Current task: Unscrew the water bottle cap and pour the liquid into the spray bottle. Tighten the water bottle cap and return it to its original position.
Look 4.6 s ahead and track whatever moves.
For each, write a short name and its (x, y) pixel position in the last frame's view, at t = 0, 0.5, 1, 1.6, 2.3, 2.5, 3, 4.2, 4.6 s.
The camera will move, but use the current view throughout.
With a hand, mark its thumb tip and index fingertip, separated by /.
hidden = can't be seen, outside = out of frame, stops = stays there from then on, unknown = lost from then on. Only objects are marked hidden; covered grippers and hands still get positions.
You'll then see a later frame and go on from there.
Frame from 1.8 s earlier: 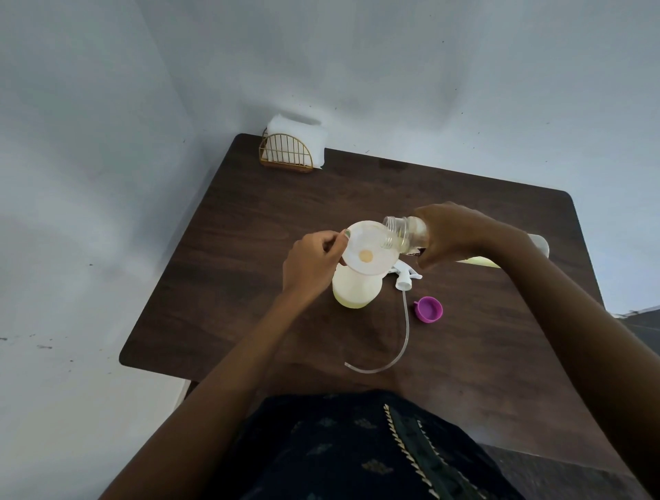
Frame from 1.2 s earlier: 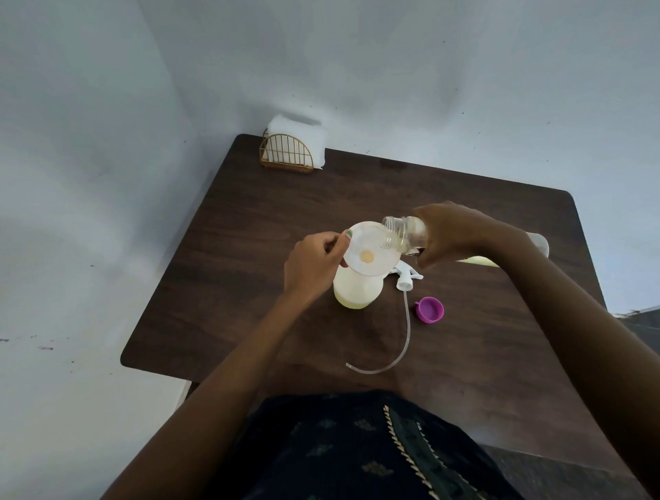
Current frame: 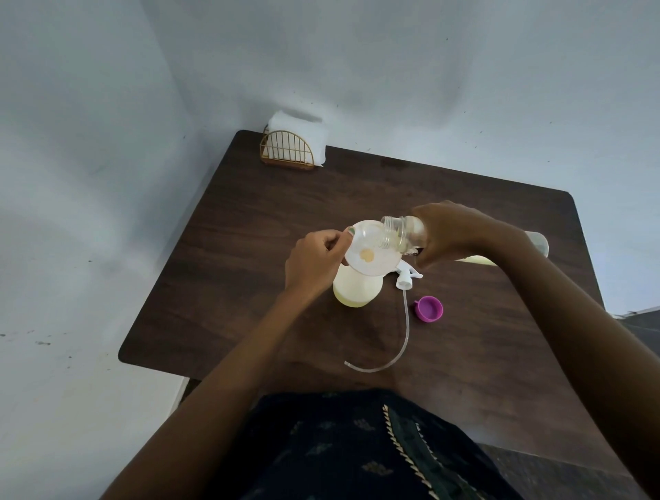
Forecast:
clear water bottle: (464, 239) (465, 237) (466, 237) (466, 236) (466, 236) (465, 237) (451, 246) (407, 151) (402, 162)
left hand: (349, 229)/(349, 256) (348, 227)/(347, 256) (348, 228)/(345, 258) (349, 227)/(344, 258) (349, 226)/(343, 258) (351, 225)/(345, 257) (350, 224)/(344, 258) (435, 205)/(410, 177) (428, 214)/(405, 188)
right hand: (420, 264)/(417, 240) (419, 262)/(416, 238) (418, 262)/(415, 238) (420, 261)/(417, 237) (421, 261)/(420, 238) (421, 262)/(420, 239) (410, 258)/(407, 238) (491, 147)/(438, 96) (425, 315)/(435, 287)

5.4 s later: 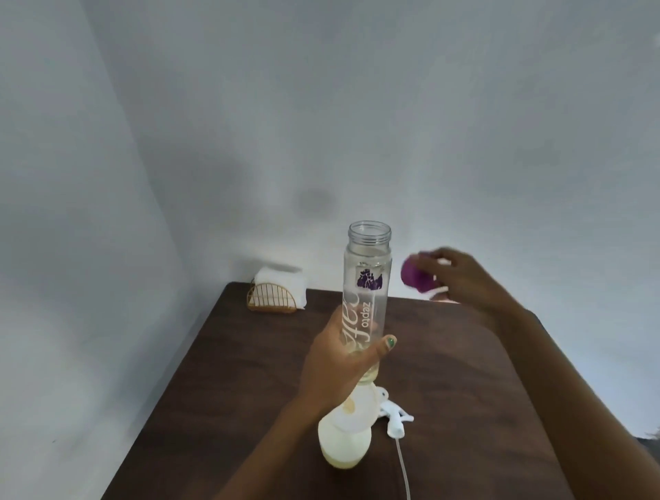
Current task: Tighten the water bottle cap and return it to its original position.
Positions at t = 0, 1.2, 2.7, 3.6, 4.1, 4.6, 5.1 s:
clear water bottle: (365, 304) (367, 297) (363, 303) (365, 302) (357, 299) (340, 293) (329, 286)
purple bottle cap: (419, 272) (384, 217) (370, 233) (380, 234) (366, 235) (347, 239) (331, 256)
left hand: (395, 339)/(373, 317) (393, 334)/(373, 309) (391, 336)/(367, 312) (390, 335)/(366, 311) (385, 332)/(361, 306) (367, 323)/(342, 293) (348, 304)/(326, 279)
right hand: (412, 258)/(417, 265) (390, 237)/(359, 201) (365, 182)/(381, 213) (366, 233)/(348, 226) (353, 252)/(343, 220) (337, 261)/(345, 230) (324, 272)/(332, 250)

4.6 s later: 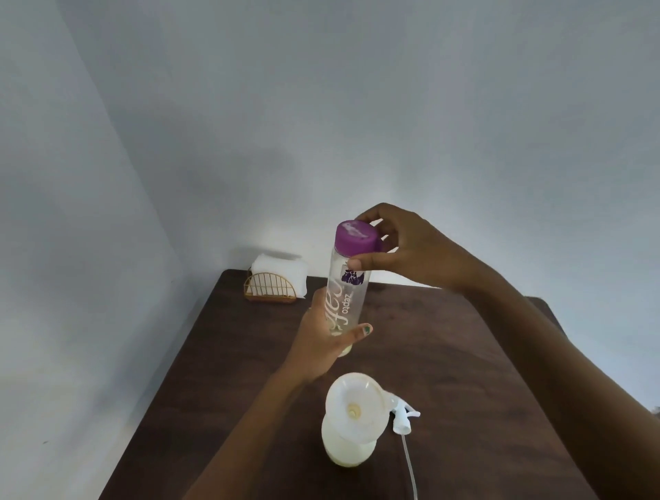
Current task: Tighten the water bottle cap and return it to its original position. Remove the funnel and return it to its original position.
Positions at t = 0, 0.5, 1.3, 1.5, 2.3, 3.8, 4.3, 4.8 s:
clear water bottle: (345, 294) (332, 279) (329, 264) stops
purple bottle cap: (357, 238) (334, 249) (330, 236) stops
left hand: (376, 327)/(348, 292) (352, 299)/(329, 271) (343, 280)/(314, 260) (338, 285)/(312, 265) (342, 448)/(329, 408) (349, 465)/(333, 409) stops
right hand: (344, 264)/(352, 225) (326, 266)/(335, 240) (324, 253)/(337, 227) (329, 253)/(342, 228) (377, 387)/(368, 367) (386, 398)/(376, 389) (386, 400)/(378, 391) (395, 397)/(388, 387)

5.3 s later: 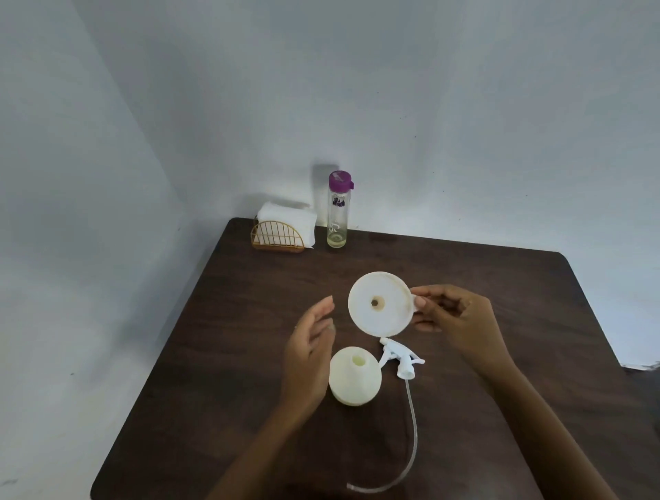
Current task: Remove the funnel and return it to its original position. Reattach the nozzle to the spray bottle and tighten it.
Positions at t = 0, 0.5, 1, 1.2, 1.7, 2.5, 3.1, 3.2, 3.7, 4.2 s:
white plastic funnel: (381, 304) (380, 255) (379, 243) (379, 241) (386, 242) stops
white spray nozzle with tube: (402, 358) (402, 358) (402, 358) (402, 358) (402, 358) (401, 354) (432, 308) (445, 283) (454, 176) (420, 189)
left hand: (330, 324)/(332, 297) (375, 266)/(364, 244) (383, 252)/(361, 237) (381, 254)/(361, 235) (364, 268)/(352, 252) (361, 466)/(347, 489) (370, 461)/(366, 460) (371, 435)/(371, 437) (381, 358)/(384, 361) (370, 354)/(378, 354)
right hand: (415, 300)/(410, 291) (407, 260)/(401, 247) (388, 260)/(394, 235) (388, 260)/(395, 234) (415, 283)/(416, 276) (393, 365)/(417, 360) (434, 323)/(448, 320) (447, 298)/(466, 293) (455, 192)/(489, 179) (412, 195)/(436, 186)

